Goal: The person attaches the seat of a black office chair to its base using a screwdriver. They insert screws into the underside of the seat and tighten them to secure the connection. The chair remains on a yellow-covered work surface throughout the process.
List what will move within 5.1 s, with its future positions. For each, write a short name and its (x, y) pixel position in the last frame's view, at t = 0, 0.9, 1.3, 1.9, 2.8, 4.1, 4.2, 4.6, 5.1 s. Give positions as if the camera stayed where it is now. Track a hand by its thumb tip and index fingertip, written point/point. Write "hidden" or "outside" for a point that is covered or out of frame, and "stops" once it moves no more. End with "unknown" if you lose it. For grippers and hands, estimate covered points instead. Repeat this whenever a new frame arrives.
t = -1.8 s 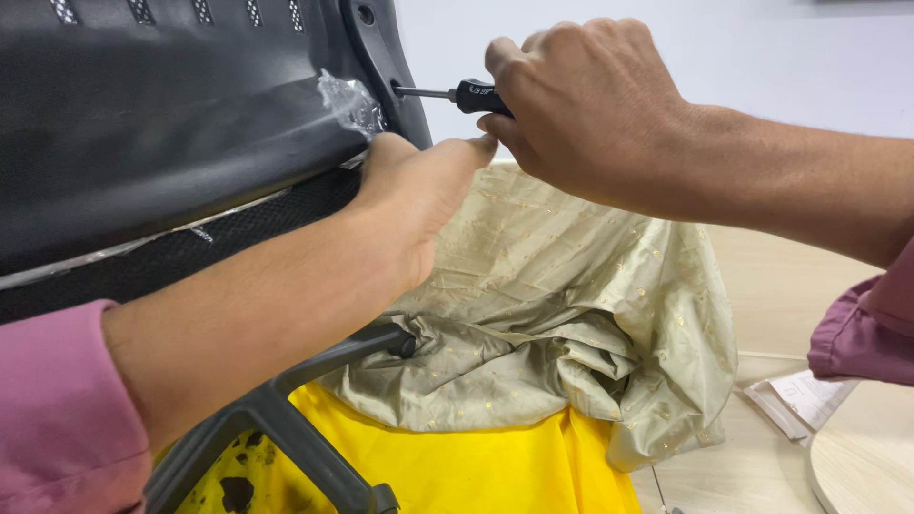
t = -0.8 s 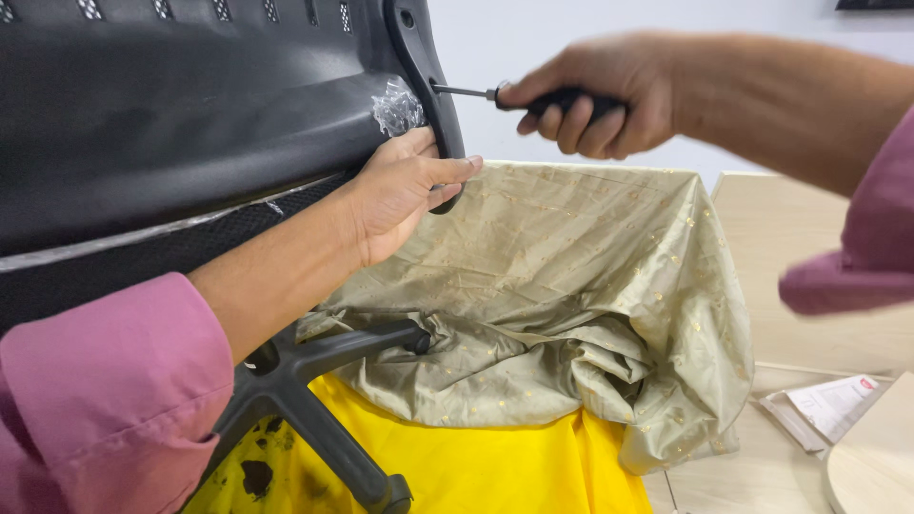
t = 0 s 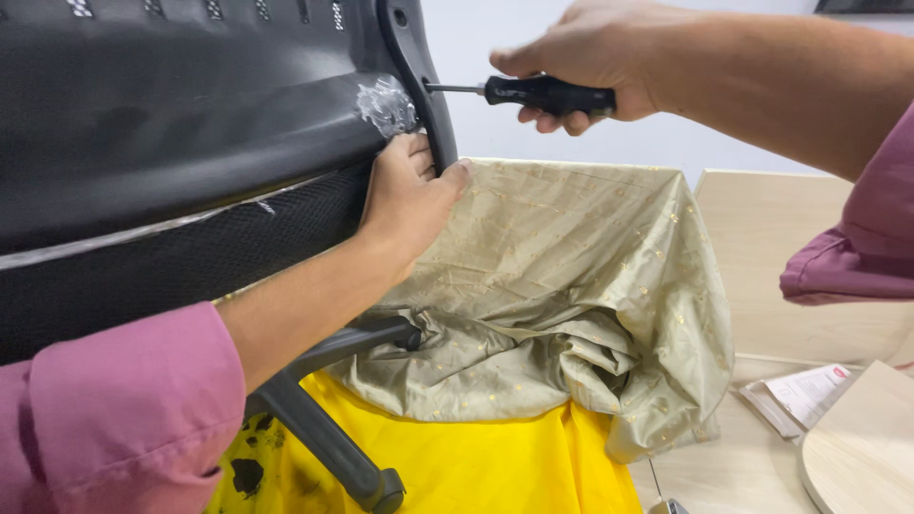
black-handled screwdriver: (514, 91) (498, 94) (497, 84) (507, 87) (494, 75) (513, 83) (515, 80) (514, 91) (483, 78)
left hand: (470, 165)/(446, 139) (506, 119)/(476, 96) (499, 103)/(456, 76) (482, 91)/(468, 82) (456, 120)/(457, 84) (477, 155)/(449, 57) (479, 155)/(448, 57) (477, 168)/(447, 68) (476, 160)/(448, 68)
right hand: (499, 58)/(525, 89) (521, 109)/(540, 83) (522, 114)/(536, 81) (534, 98)/(569, 105) (492, 64)/(510, 96) (527, 82)/(547, 104) (540, 100)/(564, 83) (497, 71)/(517, 112) (498, 77)/(536, 101)

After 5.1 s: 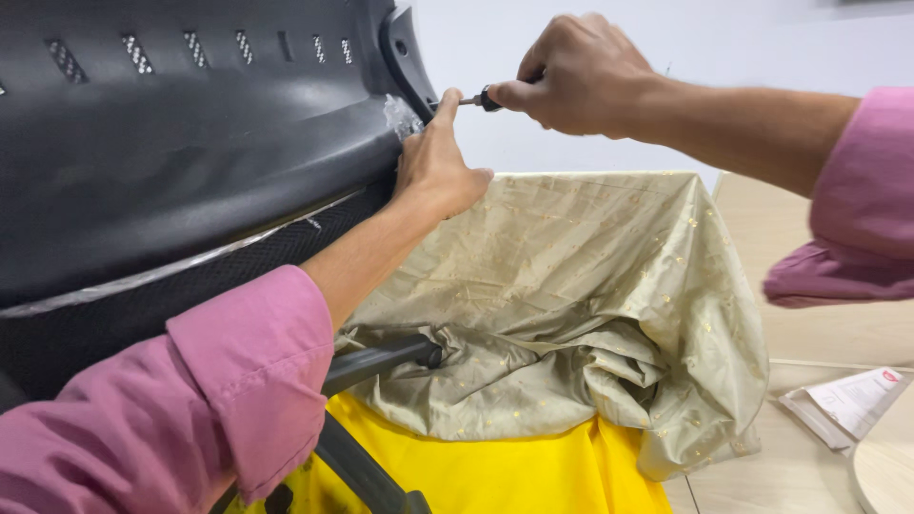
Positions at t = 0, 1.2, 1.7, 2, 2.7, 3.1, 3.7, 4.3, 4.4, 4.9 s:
black-handled screwdriver: (490, 99) (490, 110) (494, 109) (529, 155) (656, 482) outside outside (612, 506) stops
left hand: (487, 176)/(457, 91) (503, 179)/(448, 98) (504, 184)/(437, 93) (495, 194)/(443, 116) (514, 462)/(481, 425) outside outside outside/(519, 513) stops
right hand: (504, 97)/(543, 117) (473, 123)/(528, 140) (474, 94)/(511, 135) (519, 141)/(538, 182) (633, 483)/(637, 508) outside outside outside outside outside

